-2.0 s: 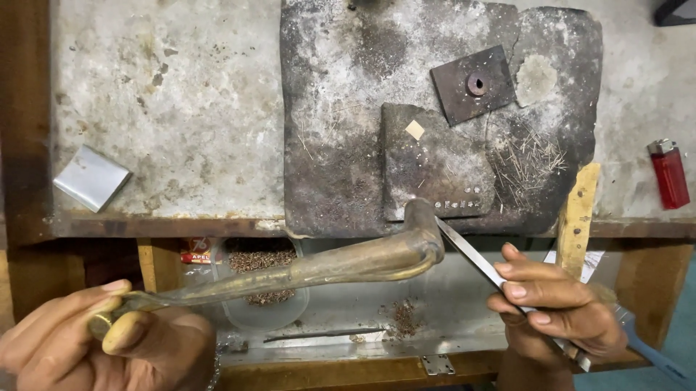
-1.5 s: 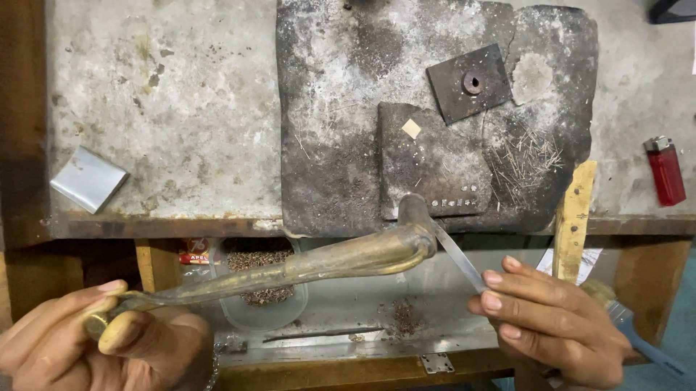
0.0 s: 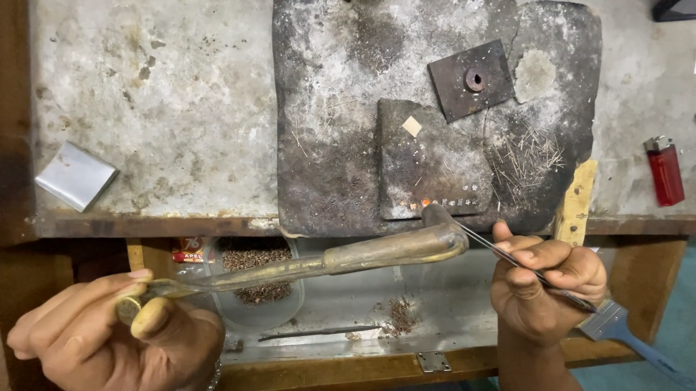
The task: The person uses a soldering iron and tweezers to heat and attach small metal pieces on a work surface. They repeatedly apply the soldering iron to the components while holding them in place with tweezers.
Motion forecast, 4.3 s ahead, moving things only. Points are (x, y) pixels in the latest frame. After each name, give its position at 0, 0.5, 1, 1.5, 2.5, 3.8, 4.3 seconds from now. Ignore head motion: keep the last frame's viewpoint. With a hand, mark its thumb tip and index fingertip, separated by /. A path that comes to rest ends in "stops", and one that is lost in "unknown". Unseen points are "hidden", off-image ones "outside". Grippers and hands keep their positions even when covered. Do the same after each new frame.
brass soldering torch: (319, 264) (319, 259) (316, 260) (316, 259) (295, 264) (265, 255) (255, 252)
steel tweezers: (520, 264) (520, 264) (519, 265) (519, 266) (513, 262) (570, 171) (577, 145)
left hand: (138, 305)/(137, 288) (145, 303)/(135, 287) (139, 306)/(137, 288) (143, 305)/(137, 288) (95, 313)/(87, 300) (63, 319)/(60, 301) (60, 325)/(51, 302)
right hand: (517, 277)/(546, 279) (517, 278)/(546, 278) (518, 277)/(546, 278) (518, 278)/(547, 279) (518, 280)/(546, 281) (562, 156)/(606, 158) (544, 123)/(601, 132)

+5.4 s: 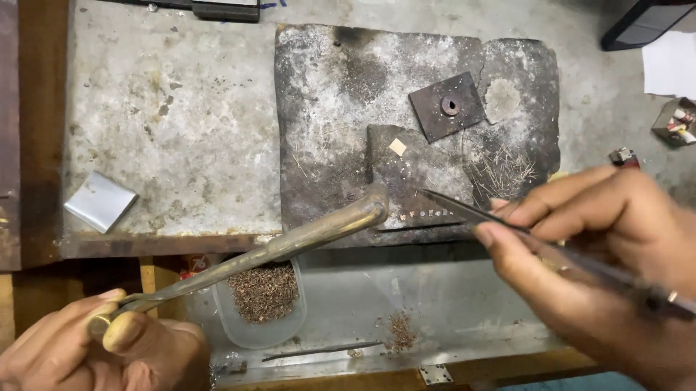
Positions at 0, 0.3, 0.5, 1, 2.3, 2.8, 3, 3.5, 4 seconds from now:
brass soldering torch: (261, 254) (260, 252) (272, 250) (290, 245) (318, 273) (319, 270) (322, 270) (325, 265) (326, 262)
steel tweezers: (538, 245) (543, 249) (552, 264) (540, 278) (504, 270) stops
left hand: (110, 316)/(95, 305) (107, 321)/(99, 307) (129, 297)/(120, 300) (157, 296)/(153, 295) (170, 303)/(162, 294) (171, 301)/(163, 291) (179, 299)/(169, 290) (185, 297)/(170, 288) (188, 297)/(171, 286)
right hand: (483, 226)/(550, 227) (495, 236)/(559, 249) (521, 263)/(580, 274) (542, 290)/(582, 305) (512, 291)/(536, 290) stops

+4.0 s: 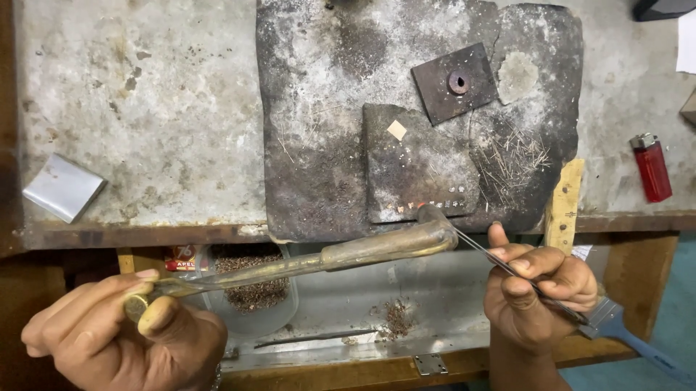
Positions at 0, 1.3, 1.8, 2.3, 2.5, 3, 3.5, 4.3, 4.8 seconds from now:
brass soldering torch: (314, 262) (279, 258) (272, 260) (258, 258) (259, 257) (280, 238) (296, 225) stops
steel tweezers: (510, 269) (508, 267) (506, 270) (514, 293) (540, 291) (536, 265) (548, 289) (504, 235) (505, 231)
left hand: (151, 307)/(139, 289) (100, 317)/(94, 292) (89, 321)/(83, 298) (77, 321)/(76, 299) (82, 320)/(80, 300) (131, 285)/(140, 282) (162, 275)/(143, 270) (147, 278)/(140, 275) (144, 278)/(139, 274)
right hand: (515, 293)/(545, 290) (517, 293)/(547, 288) (514, 295)/(545, 290) (500, 307)/(532, 305) (527, 299)/(567, 303) (507, 267)/(551, 273) (523, 298)/(579, 310) (496, 243)/(534, 252) (499, 242)/(535, 249)

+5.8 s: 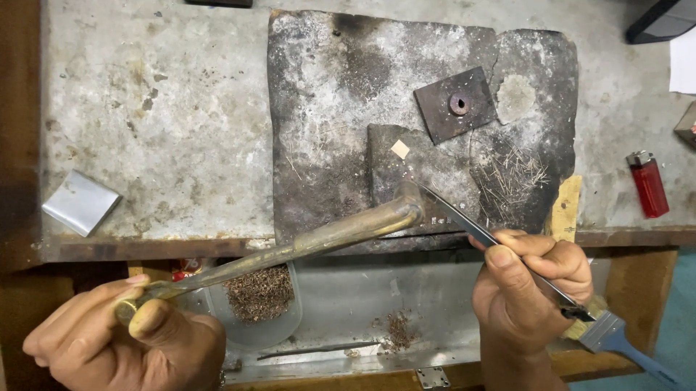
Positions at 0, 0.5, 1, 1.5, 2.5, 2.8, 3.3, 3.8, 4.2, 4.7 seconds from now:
brass soldering torch: (289, 250) (290, 249) (289, 251) (290, 249) (322, 284) (326, 282) (325, 282) (320, 280) stops
steel tweezers: (501, 248) (501, 248) (502, 248) (502, 248) (517, 292) (520, 288) (514, 283) stops
left hand: (141, 302)/(140, 295) (141, 305)/(132, 296) (137, 308)/(125, 297) (137, 308)/(123, 297) (164, 319)/(158, 305) (167, 316)/(163, 302) (169, 313)/(160, 301) (168, 307)/(161, 296) (176, 305)/(166, 295) (181, 300)/(171, 291)
right hand: (497, 256)/(528, 267) (496, 256)/(528, 268) (498, 255)/(529, 267) (499, 255)/(528, 268) (519, 309)/(548, 311) (519, 305)/(549, 307) (519, 301)/(545, 304) stops

